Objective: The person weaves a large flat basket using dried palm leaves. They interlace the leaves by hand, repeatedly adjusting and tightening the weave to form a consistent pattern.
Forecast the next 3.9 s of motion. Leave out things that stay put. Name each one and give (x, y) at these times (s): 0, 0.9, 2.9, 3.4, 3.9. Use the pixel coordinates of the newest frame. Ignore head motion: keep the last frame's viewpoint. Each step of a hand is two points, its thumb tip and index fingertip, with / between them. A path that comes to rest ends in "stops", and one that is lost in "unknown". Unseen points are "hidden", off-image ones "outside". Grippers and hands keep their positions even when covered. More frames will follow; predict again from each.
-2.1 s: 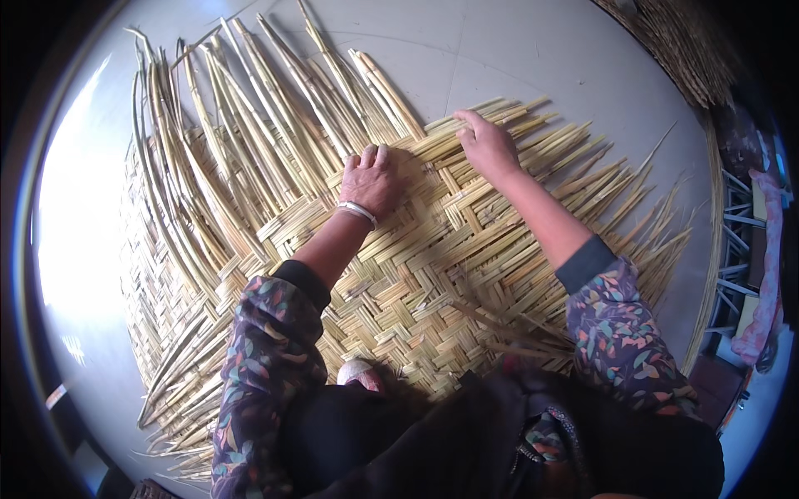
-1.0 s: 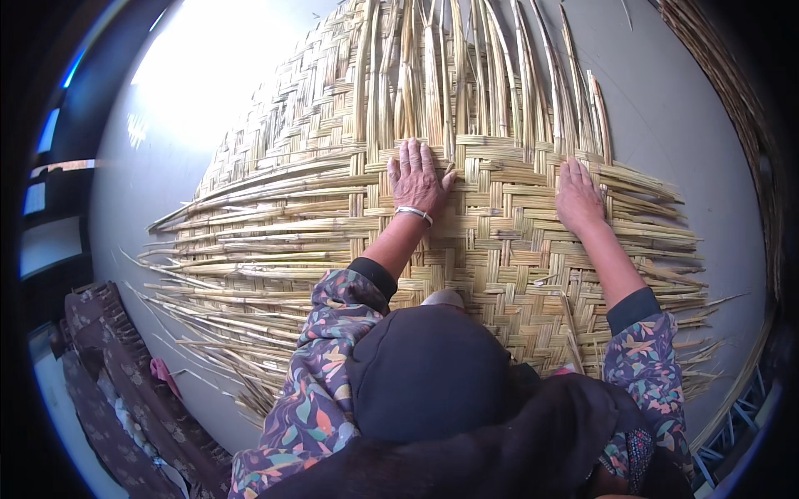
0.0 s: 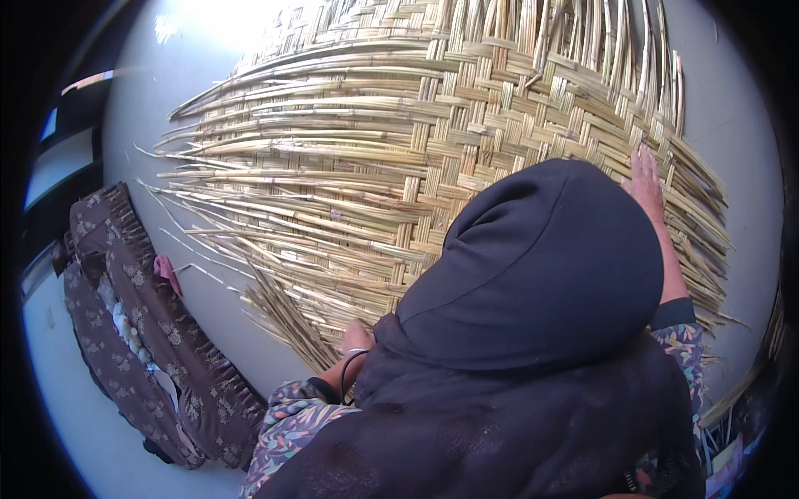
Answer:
long pale dried palm leaf strip: hidden (310, 338) (595, 77) (645, 125) hidden
left hand: (377, 330)/(351, 317) (328, 340)/(313, 348) unknown
right hand: (628, 180)/(636, 151) (631, 175)/(636, 152) (489, 136)/(486, 135) unknown

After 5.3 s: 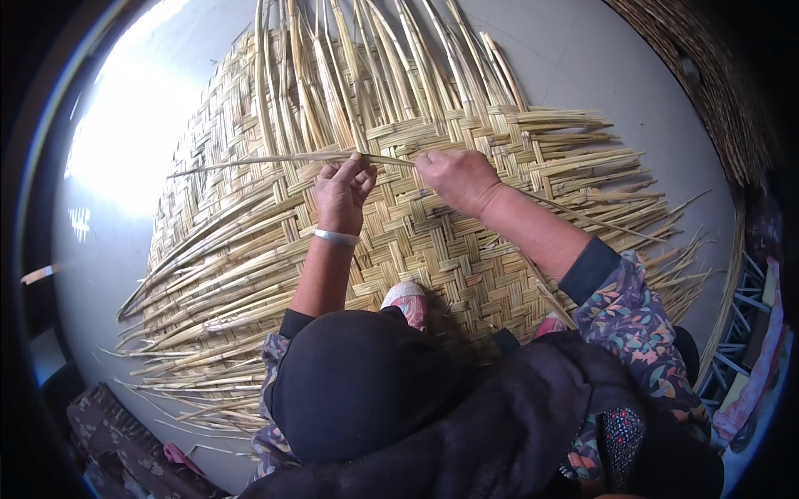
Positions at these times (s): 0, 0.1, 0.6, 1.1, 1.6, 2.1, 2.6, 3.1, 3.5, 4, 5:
long pale dried palm leaf strip: (406, 163) (405, 164) (397, 172) (391, 181) (386, 169) (380, 150) (508, 83) (406, 77) (345, 70) (358, 75) (342, 66)
left hand: (351, 152)/(352, 159) (349, 150)/(351, 156) (375, 161)/(375, 159) (334, 161)/(328, 156) (271, 168)/(265, 169) (214, 188)/(210, 190) (177, 167)/(202, 156) (299, 111)/(293, 113) (270, 85)/(287, 85) (303, 76)/(313, 91) (324, 88)/(320, 87)
right hand: (435, 169)/(434, 170) (437, 171)/(436, 171) (404, 170)/(412, 182) (425, 194)/(437, 195) (485, 183)/(492, 176) (526, 155)/(527, 150) (516, 98)/(513, 99) (398, 93)/(397, 96) (356, 95)/(358, 96) (356, 91)/(352, 95) (351, 92)/(349, 92)

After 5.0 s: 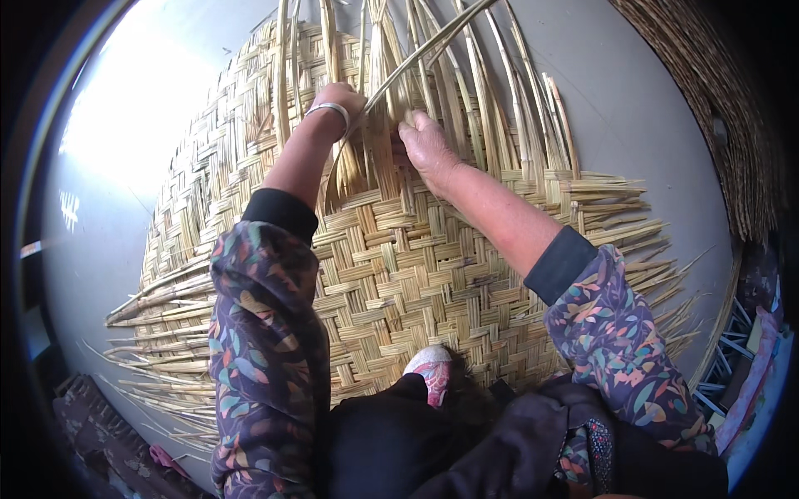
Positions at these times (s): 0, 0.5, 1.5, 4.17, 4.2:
long pale dried palm leaf strip: (390, 85) (377, 113) (385, 159) (387, 178) (388, 179)
left hand: (362, 105)/(356, 102) (344, 80)/(356, 97) (245, 164)/(248, 163) (356, 213)/(334, 179) (356, 214)/(335, 181)
right hand: (400, 124)/(395, 120) (401, 134)/(398, 121) (408, 159)/(415, 165) (393, 175)/(412, 175) (393, 175)/(412, 176)

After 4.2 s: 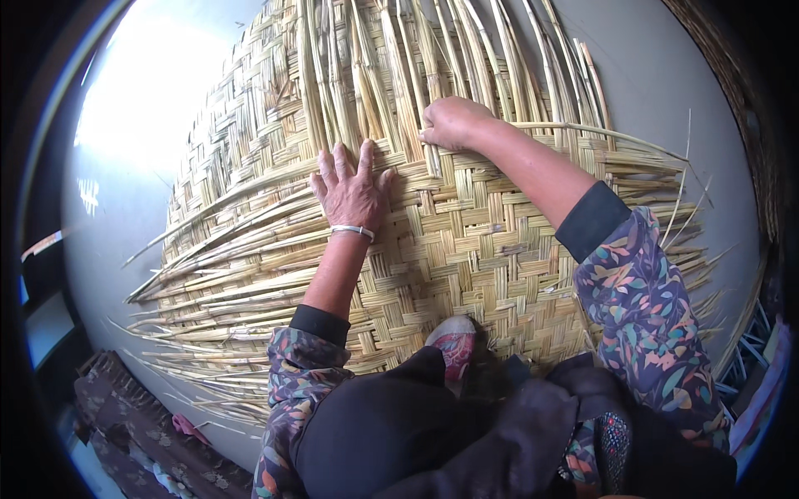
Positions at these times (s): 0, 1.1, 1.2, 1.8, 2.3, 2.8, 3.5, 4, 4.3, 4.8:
long pale dried palm leaf strip: (418, 140) (500, 128) (497, 128) (509, 124) (511, 115) (416, 92) (419, 97) (423, 95) (470, 86) (508, 107)
left hand: (388, 174)/(365, 143) (473, 134)/(459, 131) (474, 135)/(460, 133) (470, 138)/(462, 132) (474, 131)/(465, 127) (440, 109)/(429, 112) (438, 115)/(429, 118) (439, 114)/(431, 109) (458, 119)/(454, 113) (474, 125)/(463, 123)
right hand: (423, 136)/(443, 137) (531, 121)/(528, 121) (514, 124)/(511, 121) (536, 111)/(544, 120) (551, 95)/(554, 102) (474, 57)/(490, 40) (476, 42)/(479, 45) (471, 36)/(470, 44) (489, 34)/(478, 39) (529, 98)/(527, 93)

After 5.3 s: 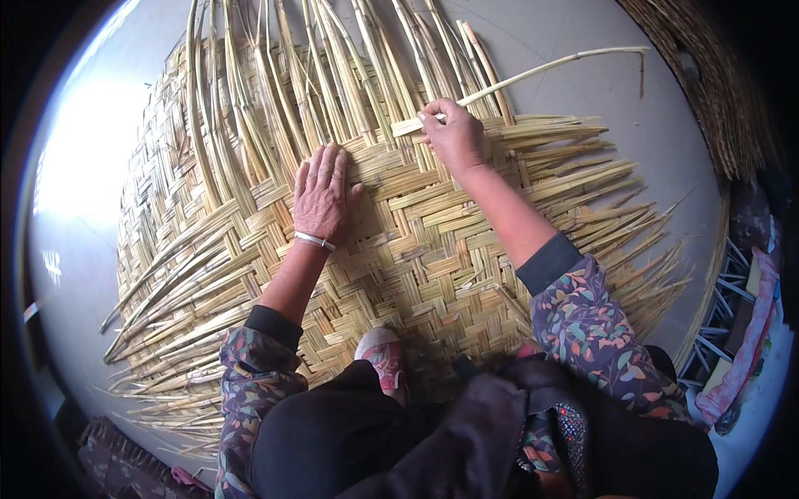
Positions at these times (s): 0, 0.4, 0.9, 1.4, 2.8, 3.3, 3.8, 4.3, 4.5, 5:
long pale dried palm leaf strip: (399, 128) (417, 125) (412, 93) (368, 98) (435, 117) (436, 122) (473, 110) (467, 94) (430, 93) (463, 104)
left hand: (356, 184)/(341, 151) (396, 148)/(394, 129) (407, 116)/(398, 117) (394, 109)/(386, 114) (396, 142)/(391, 124) (401, 152)/(397, 131) (459, 124)/(460, 107) (458, 109)/(446, 107) (439, 104)/(430, 106) (458, 112)/(448, 110)
right hand: (422, 115)/(425, 117) (449, 119)/(444, 113) (444, 101)/(435, 95) (411, 100)/(419, 101) (448, 113)/(447, 110) (454, 116)/(453, 117) (491, 110)/(488, 104) (493, 101)/(493, 93) (467, 96)/(478, 83) (481, 87)/(476, 84)

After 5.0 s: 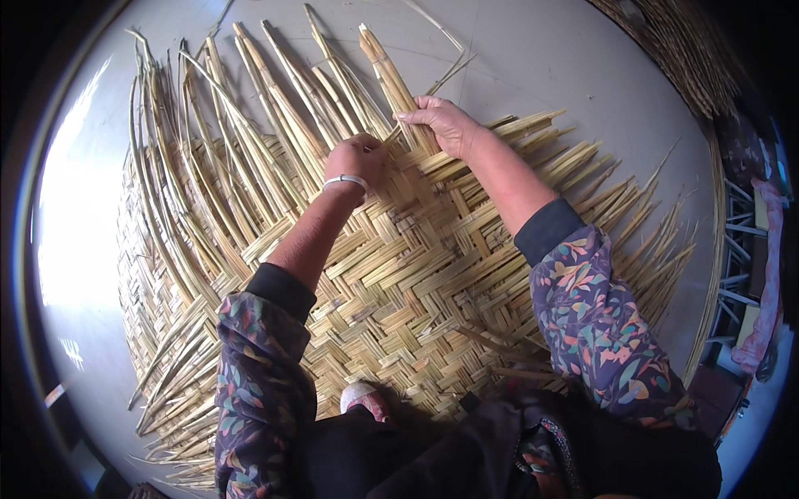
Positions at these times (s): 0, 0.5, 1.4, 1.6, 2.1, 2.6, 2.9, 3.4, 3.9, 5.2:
long pale dried palm leaf strip: (385, 140) (394, 137) (396, 151) (395, 157) (396, 158) stops
bunch of loose brownish palm leaves: (512, 354) (512, 354) (512, 354) (512, 354) (512, 354) (512, 354) (512, 354) (576, 369) (615, 375) (624, 379)
left hand: (385, 149)/(377, 149) (385, 149)/(376, 148) (406, 203)/(380, 163) (405, 205)/(381, 166) (399, 201)/(386, 167) (386, 269)/(375, 233) (374, 320)/(365, 286) (330, 357)/(324, 323) (269, 294)/(269, 268) (403, 291)/(407, 265)
right hand: (398, 114)/(395, 111) (417, 110)/(415, 112) (432, 118)/(428, 114) (440, 136)/(435, 130) (446, 149)/(441, 139) (477, 263)/(458, 251) (597, 300)/(587, 290) (566, 372)/(567, 359) (563, 355)/(567, 342) (621, 375)/(627, 369)

